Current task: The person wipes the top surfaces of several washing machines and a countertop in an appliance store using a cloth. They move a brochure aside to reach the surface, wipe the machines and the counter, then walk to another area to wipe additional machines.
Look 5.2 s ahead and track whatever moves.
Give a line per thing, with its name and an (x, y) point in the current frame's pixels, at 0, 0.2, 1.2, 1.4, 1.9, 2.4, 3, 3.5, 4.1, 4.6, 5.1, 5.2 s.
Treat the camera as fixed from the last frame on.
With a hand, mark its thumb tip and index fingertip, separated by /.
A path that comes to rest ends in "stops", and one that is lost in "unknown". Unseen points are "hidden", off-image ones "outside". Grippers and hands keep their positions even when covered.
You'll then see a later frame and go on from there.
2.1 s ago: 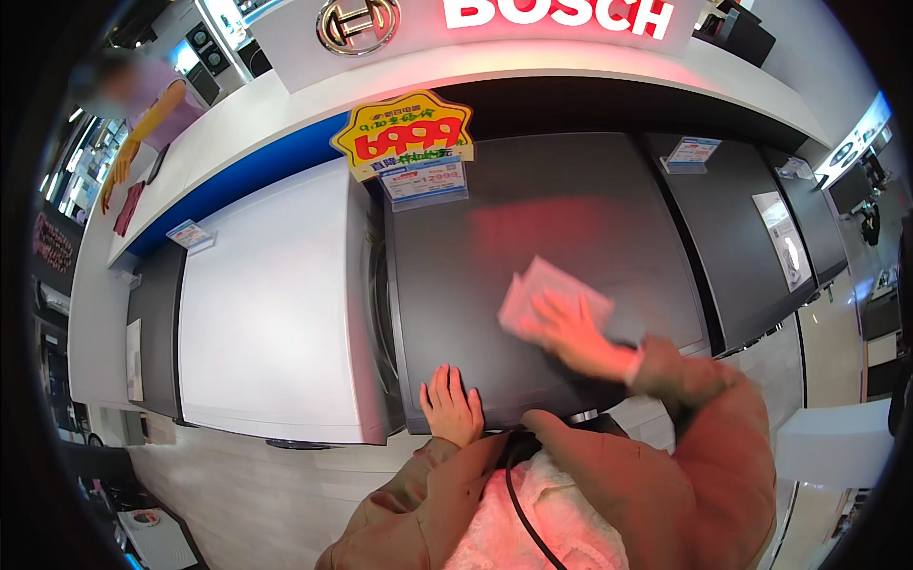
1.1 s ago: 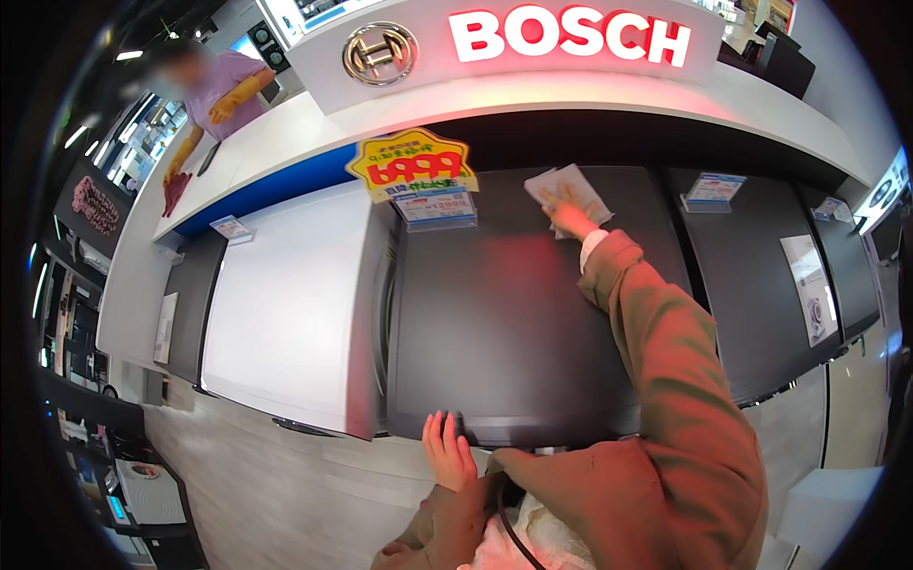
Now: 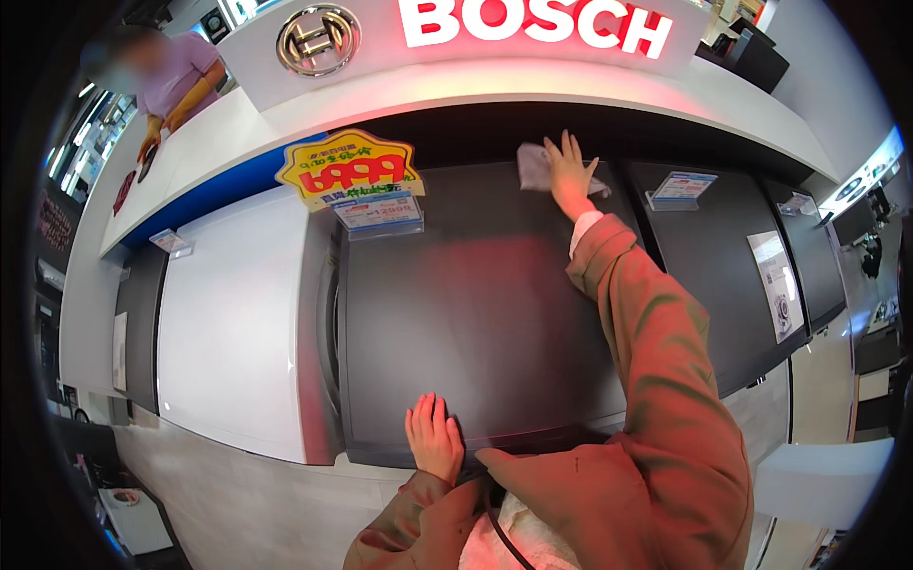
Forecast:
pale pink cleaning cloth: (556, 170) (559, 192) (589, 200) (565, 190) (476, 312) (395, 283) (569, 345) (353, 353) (553, 412) (354, 413) (610, 297) (564, 281)
left hand: (448, 418)/(439, 398) (447, 418)/(438, 399) (453, 419)/(444, 399) (456, 418)/(446, 399) (444, 424)/(442, 410) (435, 459)/(434, 446) (514, 493)/(535, 482) (504, 512)/(507, 503) (526, 513)/(528, 506) (503, 506)/(507, 500) (500, 505)/(496, 503) (495, 502)/(491, 500)
right hand: (551, 163)/(543, 144) (552, 216)/(538, 199) (580, 219)/(569, 199) (548, 205)/(540, 186) (490, 335)/(465, 327) (403, 316)/(378, 305) (588, 374)/(555, 368) (372, 378)/(344, 377) (575, 436)/(539, 441) (367, 440)/(342, 444) (603, 327)/(582, 305) (558, 313)/(537, 293)

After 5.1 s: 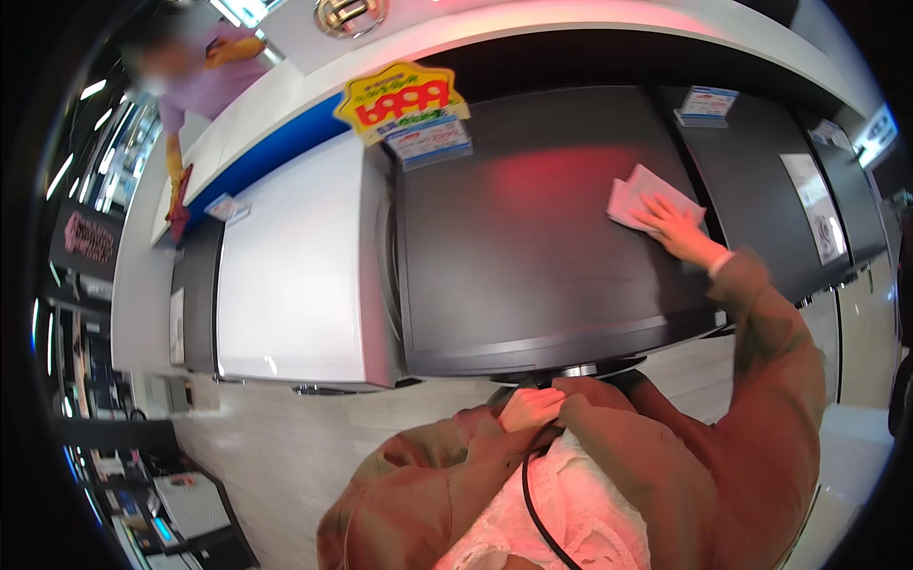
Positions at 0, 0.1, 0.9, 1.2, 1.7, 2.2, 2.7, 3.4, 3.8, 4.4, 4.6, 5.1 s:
pale pink cleaning cloth: (653, 202) (610, 188) (703, 321) (775, 431) (830, 380) (819, 273) (831, 262) stops
white brochure in clear acrylic cover: (815, 207) (815, 207) (815, 207) (815, 207) (815, 207) (815, 207) (807, 206) (811, 194) (854, 213) (823, 210) (810, 210) (806, 208)
left hand: (559, 413)/(555, 410) (554, 412)/(550, 408) (612, 436)/(626, 431) (717, 425)/(731, 394) (790, 357)/(786, 348) (773, 233)/(757, 215) (808, 224)/(795, 226) (819, 221)/(811, 209) (867, 248)/(862, 229) (829, 229)/(819, 213) (814, 229)/(800, 215) (800, 233)/(790, 224)
right hand: (650, 236)/(629, 215) (607, 223)/(585, 205) (661, 342)/(651, 319) (770, 423)/(762, 405) (815, 372)/(806, 351) (822, 276)/(820, 255) (818, 237)/(819, 223) (824, 233)/(822, 220) (862, 233)/(852, 225) (833, 225)/(827, 221) (823, 224)/(817, 223) (819, 226)/(825, 222)

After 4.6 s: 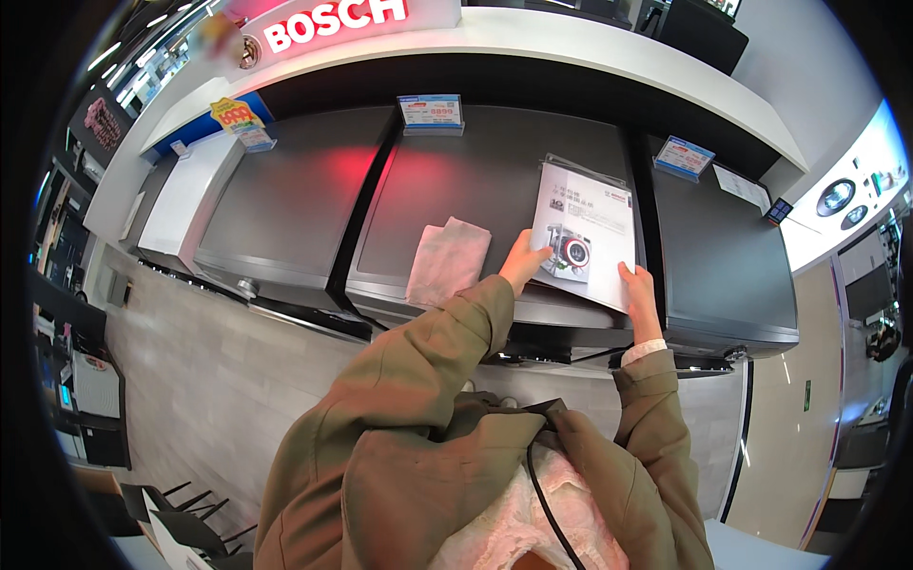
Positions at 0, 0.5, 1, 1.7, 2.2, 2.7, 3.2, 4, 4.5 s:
left hand: (553, 248)/(543, 232) (548, 258)/(531, 243) (536, 236)/(521, 234) (538, 206)/(532, 219) (546, 214)/(532, 224) (551, 214)/(538, 224) (554, 189)/(556, 220) (552, 243)/(535, 230) (567, 313)/(562, 267)
right hand: (620, 262)/(620, 263) (617, 265)/(635, 264) (623, 268)/(629, 268) (620, 265)/(619, 270) (622, 266)/(618, 271) (626, 259)/(619, 264) (636, 255)/(630, 258) (635, 213)/(636, 205) (572, 170)/(579, 169)

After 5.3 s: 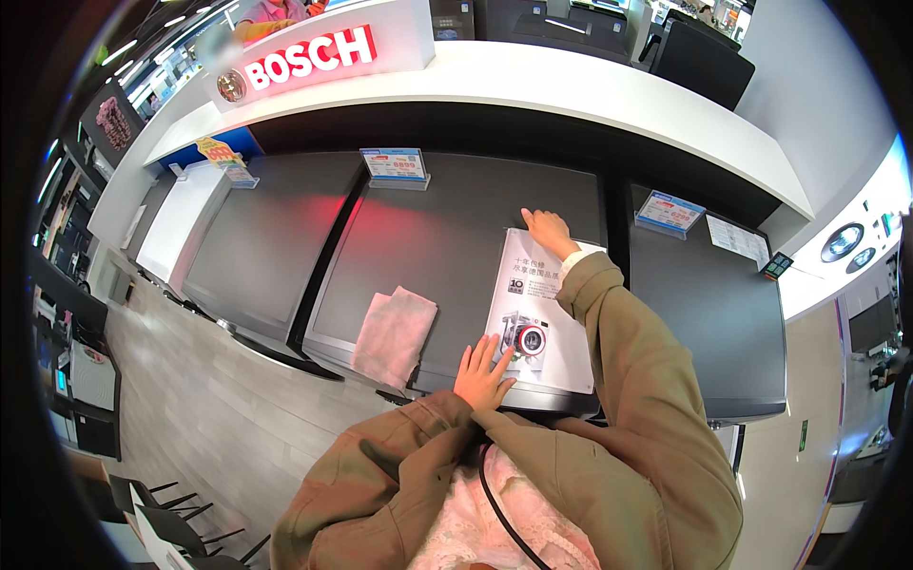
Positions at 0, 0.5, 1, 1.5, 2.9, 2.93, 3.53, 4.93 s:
pale pink cleaning cloth: (395, 336) (395, 336) (395, 336) (395, 336) (431, 252) (436, 241) (469, 186) (361, 242)
white brochure in clear acrylic cover: (542, 309) (545, 312) (547, 313) (543, 260) (546, 216) stops
left hand: (512, 381)/(513, 349) (514, 380)/(497, 342) (513, 383)/(523, 344) (514, 323)/(520, 291) (444, 302)/(444, 268) (449, 288)/(449, 254) (476, 207)/(475, 197) (355, 366)/(343, 338)
right hand: (524, 212)/(536, 226) (527, 221)/(537, 226) (567, 397)/(569, 350) (564, 334)/(565, 296) (577, 365)/(583, 332) (578, 368)/(584, 335) (571, 387)/(587, 365) (342, 219)/(340, 203)

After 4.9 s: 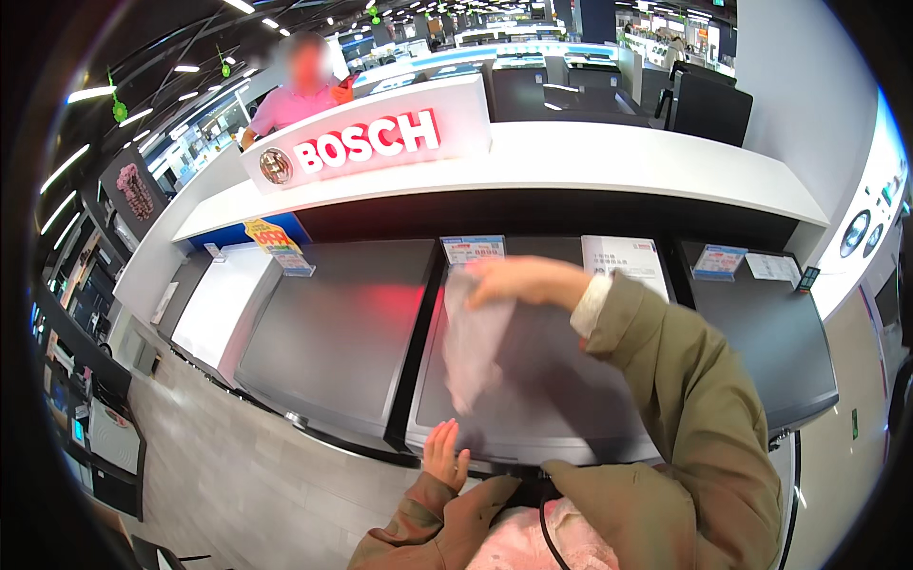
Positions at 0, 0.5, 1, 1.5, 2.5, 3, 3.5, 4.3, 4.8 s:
pale pink cleaning cloth: (474, 331) (510, 179) (508, 192) (558, 193) (539, 164) (528, 138) (532, 130) (446, 171) (458, 166)
left hand: (468, 451)/(456, 425) (487, 440)/(471, 413) stops
right hand: (469, 310)/(454, 293) (523, 143)/(541, 121) (506, 196)/(490, 175) (566, 177)/(556, 171) (524, 169)/(532, 157) (510, 138)/(520, 131) (522, 145)/(524, 133) (441, 182)/(440, 171) (461, 179)/(459, 171)

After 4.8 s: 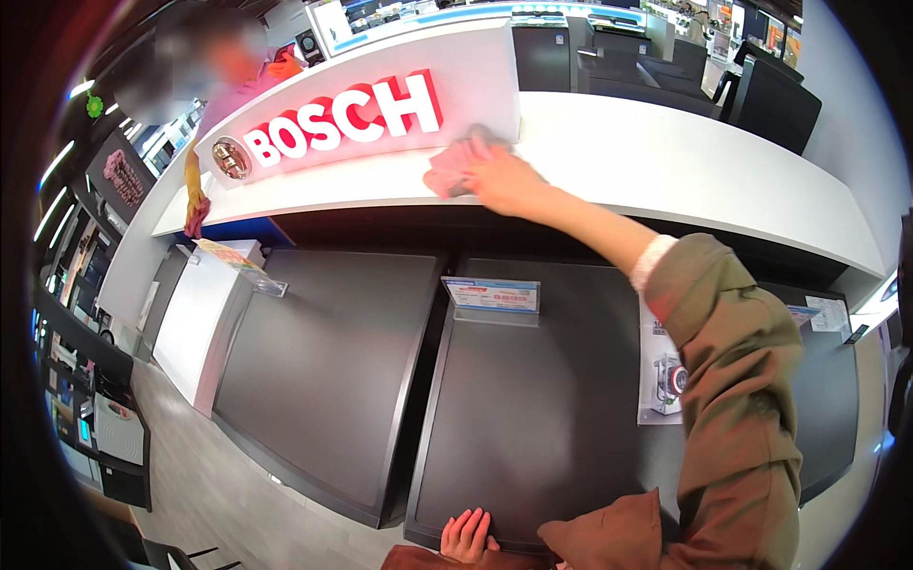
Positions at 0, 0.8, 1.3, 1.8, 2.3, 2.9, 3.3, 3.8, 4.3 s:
pale pink cleaning cloth: (465, 162) (576, 100) (581, 117) (622, 176) (745, 175) (800, 189) (570, 149) (697, 133) (825, 197)
left hand: (488, 537)/(487, 517) (488, 541)/(485, 517) (488, 546)/(481, 525) (486, 525)/(479, 504) (585, 524)/(580, 505) (617, 507)/(612, 487) (628, 511)/(621, 489) (617, 519)/(605, 500) unknown
right hand: (469, 185)/(466, 171) (565, 108)/(570, 95) (563, 127)/(578, 105) (595, 194)/(606, 169) (738, 183)/(739, 170) (788, 188)/(790, 179) (547, 166)/(545, 148) (698, 143)/(698, 134) (818, 195)/(826, 188)

